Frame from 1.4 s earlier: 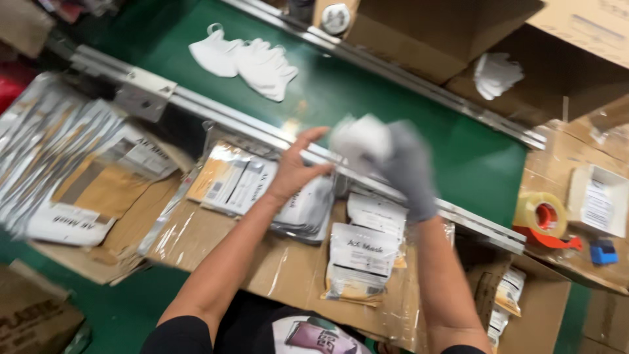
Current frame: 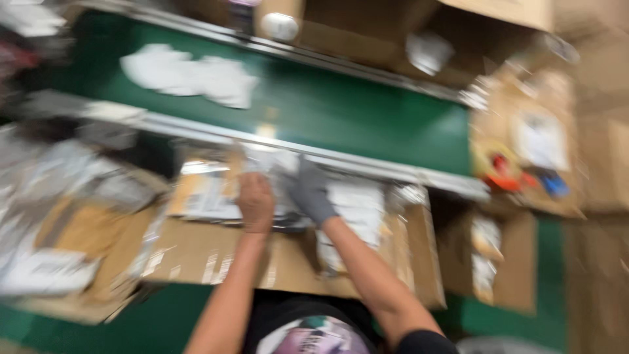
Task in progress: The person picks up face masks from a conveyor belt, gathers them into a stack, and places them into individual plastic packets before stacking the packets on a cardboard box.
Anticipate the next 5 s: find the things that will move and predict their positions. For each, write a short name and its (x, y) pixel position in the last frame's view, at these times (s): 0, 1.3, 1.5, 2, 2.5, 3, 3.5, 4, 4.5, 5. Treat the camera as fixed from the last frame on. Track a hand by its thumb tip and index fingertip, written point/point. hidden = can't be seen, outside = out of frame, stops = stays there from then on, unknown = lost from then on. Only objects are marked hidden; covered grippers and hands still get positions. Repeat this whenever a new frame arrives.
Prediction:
stack of white face masks: (226, 82) (226, 82) (226, 82) (226, 82) (226, 82) (226, 82) (310, 84) (318, 99) (302, 99) (323, 119)
AK Mask plastic packet: (258, 169) (275, 243) (286, 236) (355, 192) (351, 200) (345, 178) stops
left hand: (266, 180)/(264, 178) (282, 168)/(280, 164) (283, 163)/(279, 166) (312, 187)/(303, 179) (340, 256)/(343, 241) (264, 136)/(264, 130) (284, 117)/(283, 114) (257, 95)/(230, 73) (264, 113)/(258, 105) (274, 123)/(261, 109)
right hand: (280, 174)/(293, 156) (301, 180)/(308, 177) (295, 183)/(297, 183) (360, 196)/(364, 187) (362, 198)/(374, 186) (343, 133)/(353, 136) (306, 87)/(315, 91) (327, 105)/(329, 99) (311, 105)/(312, 95) (335, 126)/(340, 116)

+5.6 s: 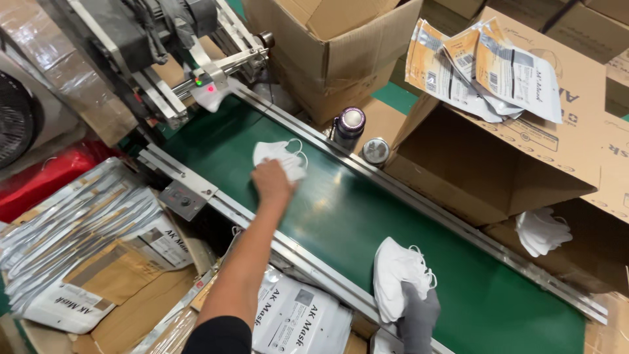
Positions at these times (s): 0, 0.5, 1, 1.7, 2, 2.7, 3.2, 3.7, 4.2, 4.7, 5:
stack of white face masks: (401, 276) (366, 237) (372, 260) (357, 275) (396, 262) (353, 352) outside outside outside outside hidden
AK Mask plastic packet: (242, 305) (242, 305) (242, 305) (242, 305) (242, 305) (250, 297) (246, 298) (243, 298) (287, 343) (321, 344) outside
left hand: (298, 187)/(283, 170) (343, 246)/(340, 222) (345, 258)/(334, 228) (349, 275)/(349, 234) (328, 281)/(317, 246) (285, 304)/(285, 301) (279, 311)/(281, 303) (274, 308)/(277, 307) (323, 337)/(323, 334) outside/(332, 340) outside
right hand: (409, 283)/(418, 274) (368, 251)/(382, 224) (356, 266)/(371, 242) (341, 263)/(364, 235) (371, 275)/(380, 255) (368, 323)/(368, 305) (378, 338)/(383, 318) (371, 339)/(375, 318) (341, 333)/(361, 324) outside/(340, 331) outside/(354, 347)

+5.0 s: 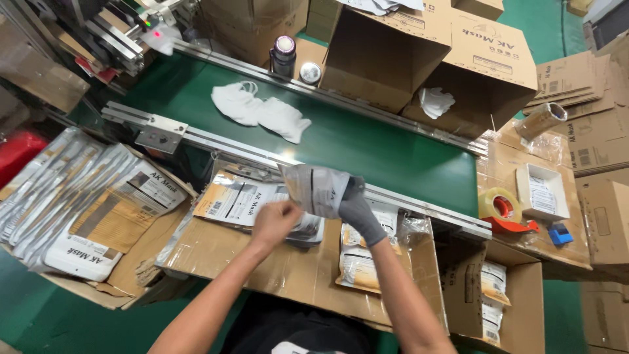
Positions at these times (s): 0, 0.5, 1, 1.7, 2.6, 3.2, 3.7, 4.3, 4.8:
stack of white face masks: (284, 119) (284, 119) (284, 119) (284, 119) (329, 120) (327, 98) (316, 96) (352, 140) (341, 122)
AK Mask plastic packet: (316, 191) (306, 201) (302, 199) (364, 235) stops
left hand: (306, 206)/(300, 204) (307, 167)/(304, 167) (299, 158)/(295, 160) (353, 228)/(354, 214) (298, 145)/(298, 145) (306, 149)/(300, 136) (310, 154)/(308, 146) (321, 176)/(305, 151) (284, 129)/(273, 117)
right hand: (320, 200)/(320, 184) (321, 186)/(323, 182) (338, 235)/(333, 240) (396, 228)/(405, 230) (334, 143)/(343, 144) (331, 136)/(335, 131) (317, 133)/(320, 128) (357, 167)/(366, 158) (352, 161)/(360, 153)

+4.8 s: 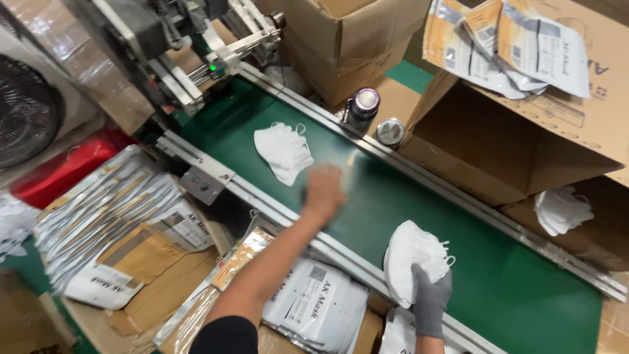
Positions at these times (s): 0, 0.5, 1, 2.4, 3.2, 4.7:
stack of white face masks: (415, 260) (367, 202) (371, 235) (349, 308) outside hidden
AK Mask plastic packet: (246, 261) (246, 261) (246, 261) (253, 280) (384, 312) outside
left hand: (344, 194)/(334, 176) (354, 214)/(346, 199) (358, 240)/(351, 219) (288, 281)/(283, 279) (380, 352)/(367, 334) (351, 285)/(346, 283)
right hand: (418, 265)/(434, 255) (388, 229)/(400, 205) (359, 248)/(374, 228) (357, 283)/(353, 274) (382, 324)/(383, 312) outside

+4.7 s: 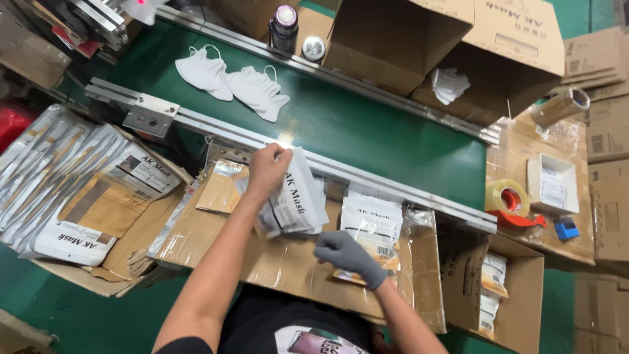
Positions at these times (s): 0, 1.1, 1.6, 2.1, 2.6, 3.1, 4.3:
AK Mask plastic packet: (290, 197) (307, 200) (307, 208) (339, 217) (295, 197) (368, 212) (365, 212)
left hand: (296, 154)/(292, 158) (311, 159)/(304, 166) (313, 164)/(307, 169) (348, 188)/(339, 192) (291, 156)/(288, 164) (356, 249)/(357, 212) (373, 195)/(368, 195)
right hand: (316, 242)/(317, 242) (330, 252)/(330, 253) (325, 238)/(324, 234) (345, 200)/(339, 196) (328, 250)/(326, 244) (372, 223)/(374, 221) (375, 203)/(372, 201)

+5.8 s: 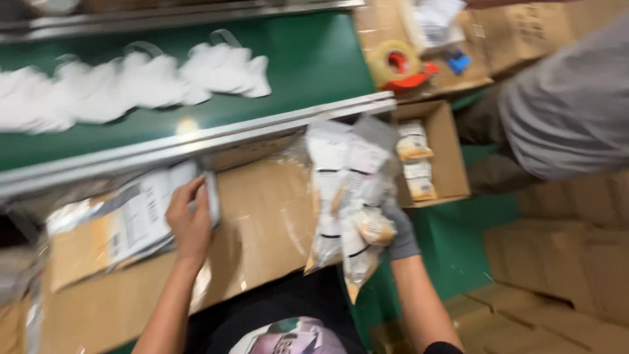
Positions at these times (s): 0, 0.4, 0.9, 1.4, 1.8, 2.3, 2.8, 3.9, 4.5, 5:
stack of white face masks: (226, 71) (226, 71) (226, 71) (226, 71) (226, 71) (273, 75) (224, 84) (179, 102) (216, 94) (192, 120)
bunch of filled mask packets: (351, 202) (467, 192) (431, 166) (419, 181) (434, 150) (390, 149) stops
left hand: (210, 193)/(208, 184) (276, 193)/(278, 187) (404, 179)/(419, 157) (392, 188)/(390, 157) (361, 152)/(365, 132) (239, 129)/(233, 115) (212, 128)/(208, 119) (149, 104)/(143, 100) (177, 109)/(165, 107) (190, 142)/(189, 133)
right hand: (384, 206)/(374, 190) (471, 198)/(465, 186) (398, 204)/(428, 181) (408, 212)/(419, 186) (410, 142)/(418, 139) (290, 79)/(303, 75) (252, 94)/(262, 84) (200, 103)/(210, 80) (253, 95)/(262, 79) (241, 99)/(239, 95)

